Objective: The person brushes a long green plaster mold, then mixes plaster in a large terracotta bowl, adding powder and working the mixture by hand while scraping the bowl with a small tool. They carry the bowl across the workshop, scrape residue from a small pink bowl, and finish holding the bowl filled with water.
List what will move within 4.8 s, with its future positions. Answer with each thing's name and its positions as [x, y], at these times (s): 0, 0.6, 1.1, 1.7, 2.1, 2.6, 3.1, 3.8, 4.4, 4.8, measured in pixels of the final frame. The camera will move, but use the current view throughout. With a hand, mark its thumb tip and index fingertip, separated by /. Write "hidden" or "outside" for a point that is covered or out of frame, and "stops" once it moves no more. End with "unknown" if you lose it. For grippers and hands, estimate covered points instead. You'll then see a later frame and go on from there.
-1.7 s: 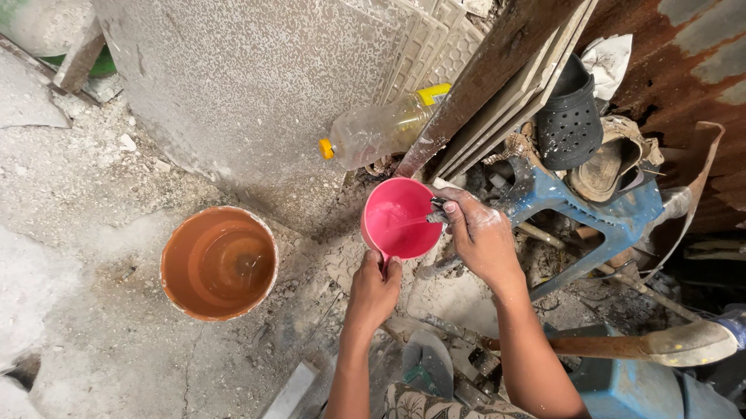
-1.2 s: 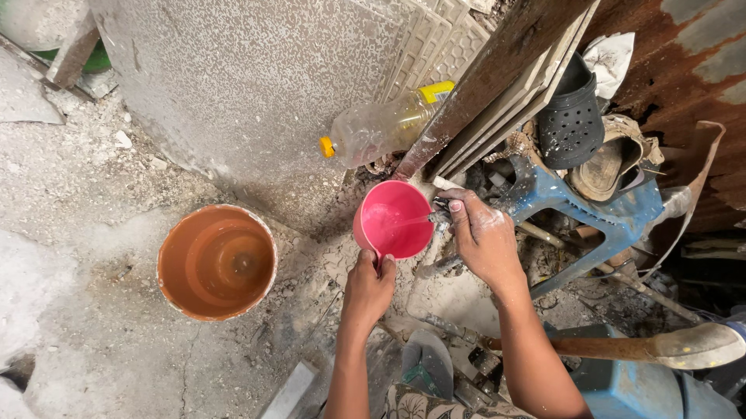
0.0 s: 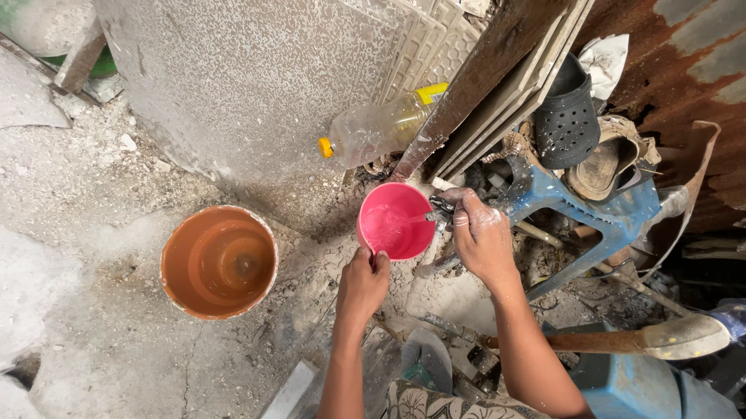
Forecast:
pink plastic water dipper: [396, 221] [394, 221] [393, 221] [393, 222] [389, 225] [383, 229] stops

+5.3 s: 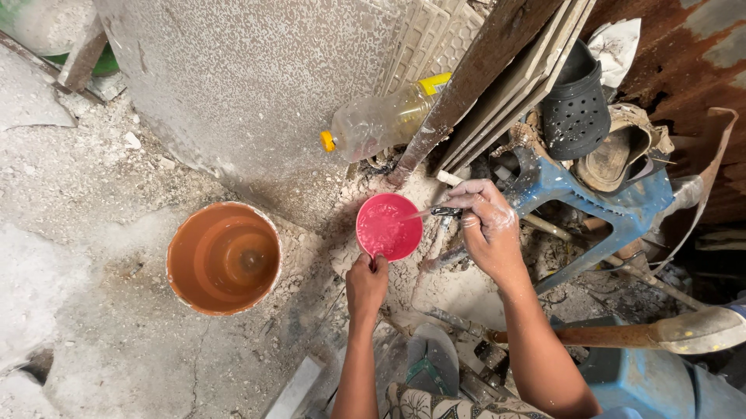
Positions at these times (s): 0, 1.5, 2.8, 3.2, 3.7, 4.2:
pink plastic water dipper: [389, 227] [390, 221] [162, 317] [168, 310] [184, 286] [199, 274]
black faucet handle: [448, 211] [468, 218] stops
left hand: [380, 256]/[377, 266] [383, 254]/[380, 268] [219, 326]/[214, 332] [224, 320]/[217, 327] [239, 299]/[227, 303] [246, 291]/[234, 293]
right hand: [470, 211]/[449, 203] [472, 217]/[461, 228] [297, 285]/[286, 272] [311, 275]/[297, 262] [319, 260]/[315, 251] [341, 240]/[332, 233]

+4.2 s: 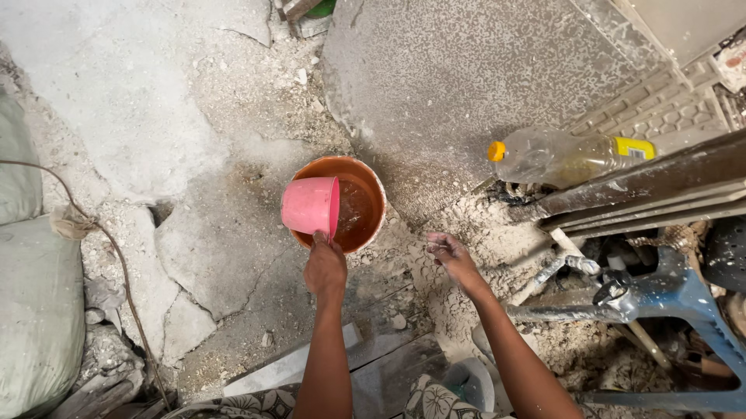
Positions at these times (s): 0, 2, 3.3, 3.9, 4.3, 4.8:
pink plastic water dipper: [311, 207] hidden outside outside hidden hidden
large terracotta bowl: [350, 205] [350, 205] [303, 367] hidden outside outside
right hand: [430, 242]/[424, 232] [487, 272]/[480, 268] [414, 303]/[433, 306] unknown

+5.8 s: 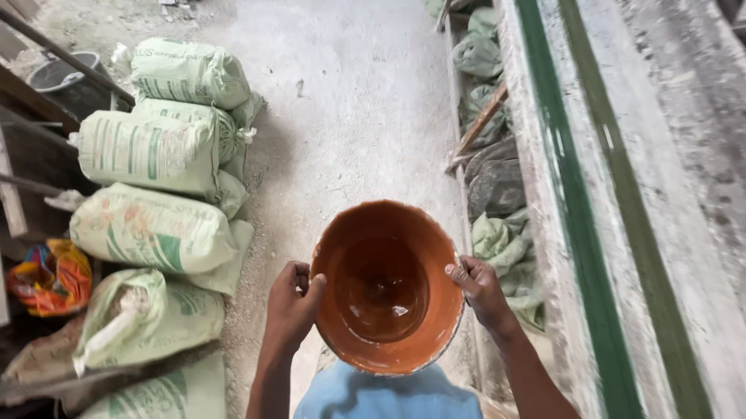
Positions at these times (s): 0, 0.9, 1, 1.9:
large terracotta bowl: [386, 287] outside outside outside
left hand: [322, 276]/[315, 279] outside outside outside
right hand: [450, 265]/[458, 278] [397, 5]/[402, 15] outside outside

